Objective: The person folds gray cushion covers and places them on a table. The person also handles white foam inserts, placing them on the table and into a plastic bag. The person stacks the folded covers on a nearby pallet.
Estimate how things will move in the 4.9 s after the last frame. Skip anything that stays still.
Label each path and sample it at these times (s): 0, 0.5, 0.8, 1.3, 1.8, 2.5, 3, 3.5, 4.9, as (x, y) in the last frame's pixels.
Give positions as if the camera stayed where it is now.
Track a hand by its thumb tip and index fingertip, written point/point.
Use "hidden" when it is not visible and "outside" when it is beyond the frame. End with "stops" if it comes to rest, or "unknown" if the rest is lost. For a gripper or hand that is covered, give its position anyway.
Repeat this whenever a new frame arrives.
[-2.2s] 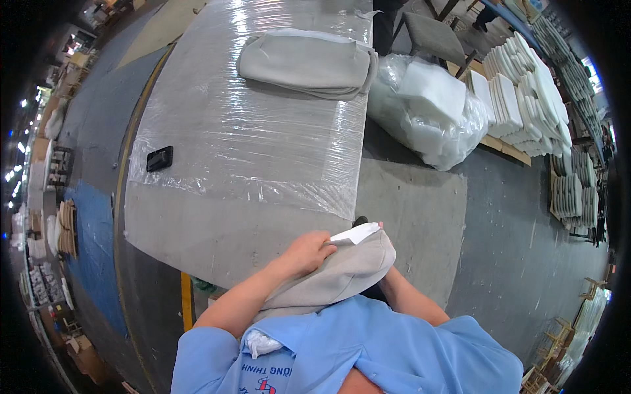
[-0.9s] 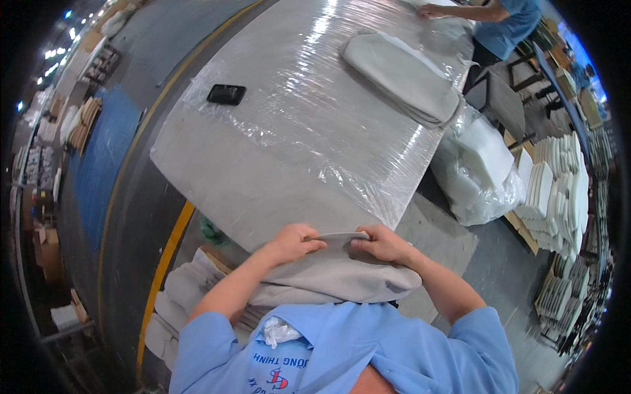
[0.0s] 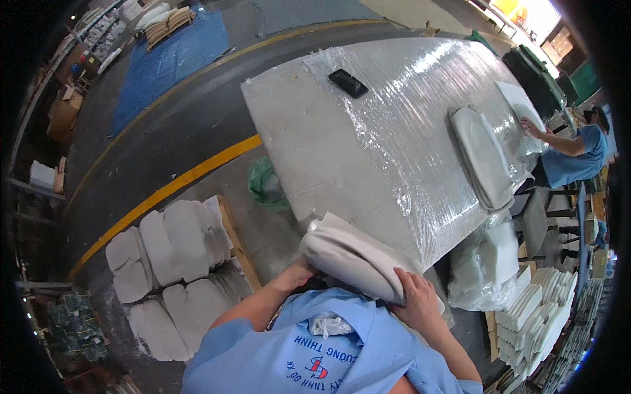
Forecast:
gray fabric-covered cushion: (360, 261) (457, 243) (458, 258) (371, 289) (363, 288) (362, 303) (364, 274) (371, 264) (378, 291)
left hand: (326, 263)/(329, 252) (435, 236)/(436, 233) (467, 225)/(465, 224) (373, 278)/(376, 273) (396, 277)/(384, 281) (386, 285)/(396, 279) (393, 269)/(382, 268) (388, 257)/(379, 257) (413, 274)/(405, 274)
right hand: (395, 306)/(400, 271) (452, 291)/(465, 275) (439, 287)/(456, 276) (370, 333)/(357, 316) (418, 297)/(415, 297) (405, 300)/(402, 300) (435, 279)/(430, 280) (405, 291)/(401, 288) (399, 298)/(392, 287)

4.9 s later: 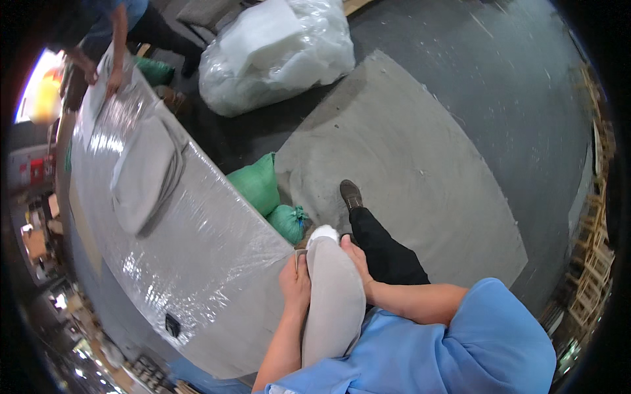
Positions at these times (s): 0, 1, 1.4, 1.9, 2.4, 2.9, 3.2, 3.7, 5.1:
gray fabric-covered cushion: (333, 295) (333, 297) (317, 296) (307, 306) (319, 315) (344, 315) (350, 310) (340, 308) (319, 306)
left hand: (302, 255)/(307, 255) (316, 232)/(311, 247) (313, 227)/(307, 243) (308, 243)/(306, 257) (305, 259)/(305, 263) (325, 261)/(321, 267) (326, 256)/(318, 262) (319, 254)/(314, 256) (271, 257)/(283, 238)
right hand: (345, 240)/(332, 251) (340, 250)/(336, 255) (335, 254)/(331, 253) (333, 269)/(329, 268) (326, 248)/(323, 250) (337, 254)/(336, 257) (332, 247)/(337, 250) (323, 253)/(327, 257) (343, 239)/(328, 240)

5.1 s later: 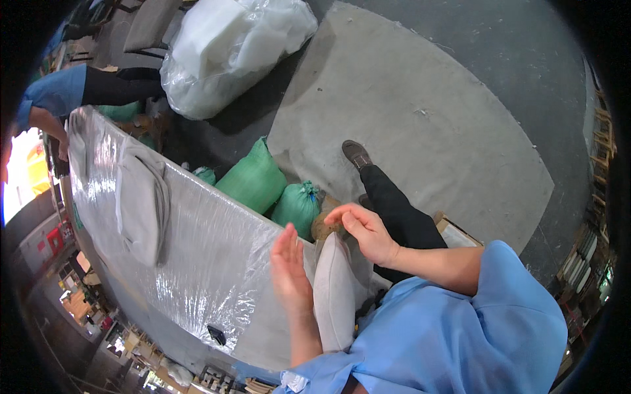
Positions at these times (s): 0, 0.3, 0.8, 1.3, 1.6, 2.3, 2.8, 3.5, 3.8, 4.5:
gray fabric-covered cushion: (335, 294) (333, 296) (333, 293) (336, 295) (340, 301) (349, 285) (344, 310) (275, 369) (210, 369) (336, 354)
left hand: (271, 256)/(282, 230) (284, 240)/(304, 201) (273, 247)/(288, 205) (288, 251)/(293, 212) (283, 254)/(283, 219) (324, 279)/(328, 244) (341, 336)/(348, 321) outside/(267, 383) (232, 382)/(220, 355) unknown
right hand: (343, 215)/(329, 219) (340, 224)/(328, 200) (343, 189)/(329, 172) (324, 197)/(317, 180) (341, 256)/(324, 261) (314, 203)/(323, 231) (312, 264)/(307, 255) (311, 358)/(281, 352) (314, 379)/(269, 354) (383, 380)/(344, 364)

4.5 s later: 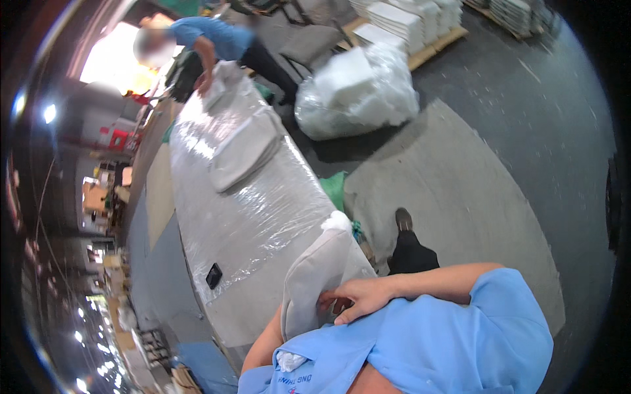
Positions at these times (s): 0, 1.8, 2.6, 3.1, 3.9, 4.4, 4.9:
gray fabric-covered cushion: (320, 278) (320, 269) (333, 268) (337, 263) (347, 264) (335, 270) (332, 268)
right hand: (338, 326)/(316, 303) (354, 245)/(350, 232) (355, 238)/(354, 239) (365, 232)/(365, 234) (377, 231)/(377, 232) (376, 245)/(368, 247) (373, 242)/(366, 248)

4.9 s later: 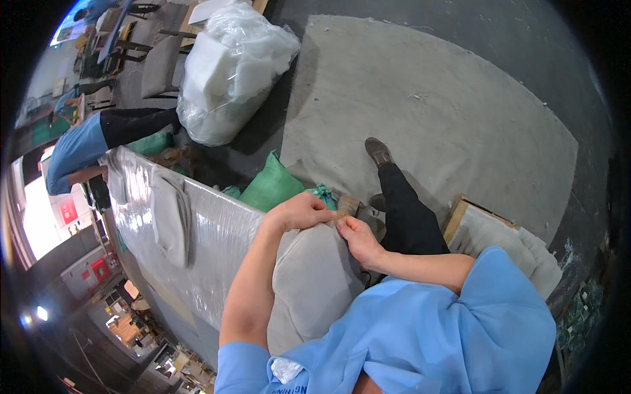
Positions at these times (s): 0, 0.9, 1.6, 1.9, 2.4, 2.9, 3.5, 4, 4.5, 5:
gray fabric-covered cushion: (314, 284) (324, 276) (338, 266) (345, 262) (363, 255) (354, 257) (347, 264) (347, 271) (336, 273) (331, 263)
left hand: (335, 217)/(318, 225) (334, 207)/(324, 215) (324, 205)/(326, 216) (331, 200)/(331, 210) (350, 200)/(347, 208) (330, 180)/(346, 176) (297, 192)/(311, 182) (328, 260)/(334, 251) (317, 269)/(324, 269) (298, 280)/(303, 282)
right hand: (337, 222)/(334, 232) (341, 212)/(335, 222) (334, 204)/(331, 214) (337, 206)/(332, 211) (344, 200)/(339, 209) (344, 210)/(343, 216) (337, 204)/(338, 216) (330, 183)/(331, 215) (268, 204)/(291, 228) (305, 255)/(303, 236)

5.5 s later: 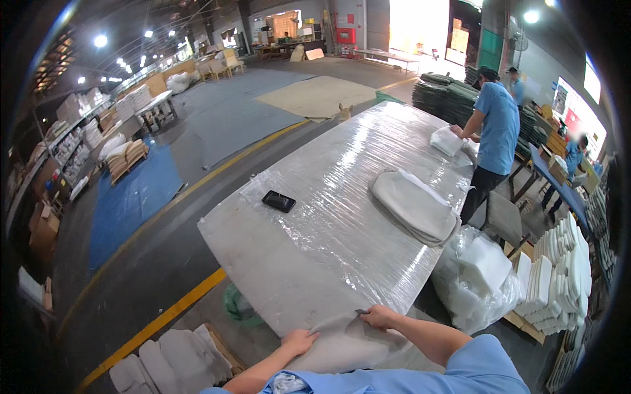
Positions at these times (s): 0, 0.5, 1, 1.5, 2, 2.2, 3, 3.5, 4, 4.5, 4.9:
left hand: (320, 334)/(312, 337) (319, 330)/(312, 335) (308, 339)/(300, 340) (304, 328)/(299, 336) (314, 327)/(304, 328) (321, 335)/(309, 333) (322, 320)/(315, 328) (320, 318)/(314, 322) (314, 321)/(309, 326) (313, 319)/(307, 325) (329, 326)/(318, 325)
right hand: (359, 319)/(366, 322) (358, 314)/(363, 317) (362, 316)/(368, 316) (361, 310)/(367, 313) (360, 305)/(365, 305) (354, 315)/(361, 317) (357, 309)/(365, 314) (365, 315)/(373, 316) (368, 308)/(374, 311) stops

